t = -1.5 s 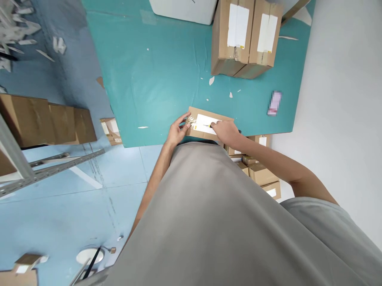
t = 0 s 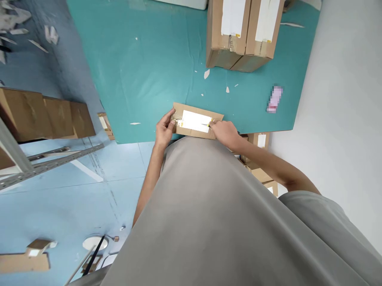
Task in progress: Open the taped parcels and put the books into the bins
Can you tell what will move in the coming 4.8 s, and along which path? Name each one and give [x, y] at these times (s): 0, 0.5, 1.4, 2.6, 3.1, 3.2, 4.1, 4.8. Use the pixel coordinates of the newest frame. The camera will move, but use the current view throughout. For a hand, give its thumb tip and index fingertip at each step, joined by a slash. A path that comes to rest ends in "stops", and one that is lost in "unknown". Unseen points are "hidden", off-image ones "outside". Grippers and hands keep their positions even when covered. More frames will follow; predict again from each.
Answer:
small cardboard parcel with white label: [197, 122] [193, 120] [199, 112] stops
yellow and black utility knife: [217, 127] [239, 133] [227, 108] [176, 115] [178, 112] [179, 113] [222, 120] [222, 119]
right hand: [217, 128]/[213, 127] [235, 133]/[233, 134] [219, 111]/[220, 114] [187, 118]/[188, 108] [186, 116]/[190, 107] [187, 118]/[190, 110] [220, 125]/[221, 118] [210, 122]/[223, 114]

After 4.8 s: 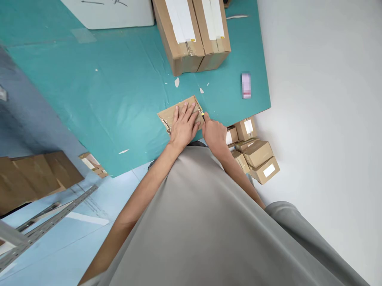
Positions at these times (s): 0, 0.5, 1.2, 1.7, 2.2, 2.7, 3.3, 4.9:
small cardboard parcel with white label: [181, 118] [172, 120] [157, 127] [172, 123] [173, 128] [172, 126] [161, 130] [125, 171]
yellow and black utility knife: [205, 118] [219, 116] [210, 119] stops
white wrapping sheet: hidden hidden hidden [179, 124] [179, 124] [177, 125] [167, 124] hidden
left hand: [200, 122]/[202, 109] [190, 127]/[189, 112] [158, 144]/[142, 132] [169, 139]/[160, 136] [167, 146]/[169, 135] [176, 144]/[180, 131] [157, 134]/[140, 115] [72, 126]/[88, 117]
right hand: [196, 124]/[205, 113] [218, 119]/[220, 111] [189, 117]/[188, 121] [195, 119]/[192, 117] [192, 118]/[192, 115] [183, 123]/[188, 120] [188, 129]/[187, 130] unknown

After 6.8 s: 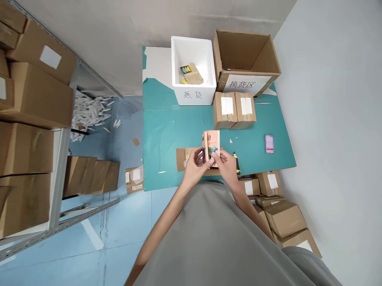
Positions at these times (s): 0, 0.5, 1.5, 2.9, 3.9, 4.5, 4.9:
bunch of small pink books: [211, 148] [202, 144] [203, 148] [202, 154] [204, 150] [215, 152] [205, 146]
left hand: [213, 159]/[204, 148] [183, 152]/[186, 146] [202, 153]/[201, 150] [202, 153]/[209, 150] [202, 149]/[202, 147] [209, 147]/[209, 146] [202, 138]/[196, 130]
right hand: [212, 153]/[212, 157] [225, 147]/[222, 149] [206, 153]/[211, 141] [202, 154]/[202, 145] [209, 147]/[209, 142] [223, 138]/[219, 136] [209, 135]/[208, 129]

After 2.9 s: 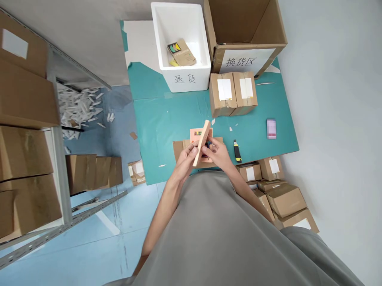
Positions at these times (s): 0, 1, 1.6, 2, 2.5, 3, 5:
small cardboard parcel with white label: [198, 155] [198, 155] [198, 155] [198, 155] [198, 155] [201, 153] [177, 164]
bunch of small pink books: [201, 144] [202, 140] [214, 142] [203, 136] [189, 57] stops
white wrapping sheet: [198, 153] [198, 153] [198, 153] [198, 153] [198, 153] [198, 153] [99, 169]
left hand: [198, 148]/[206, 143] [198, 142]/[199, 139] [206, 139]/[206, 137] [198, 129]/[191, 121] [162, 39]/[149, 28] [184, 153]/[182, 154] [94, 179]/[89, 174]
right hand: [198, 147]/[198, 137] [205, 140]/[206, 133] [220, 128]/[216, 125] [206, 125]/[204, 119] [199, 44]/[201, 47] [221, 148]/[220, 146] [137, 162]/[141, 156]

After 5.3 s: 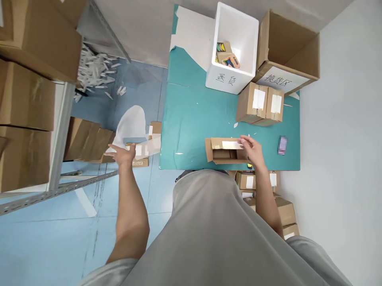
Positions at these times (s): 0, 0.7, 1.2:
small cardboard parcel with white label: [228, 150] [229, 140] [225, 137]
white wrapping sheet: [142, 143] [143, 152] [143, 152]
right hand: [241, 140]/[239, 137] [241, 148]/[239, 147] [236, 155]/[235, 155]

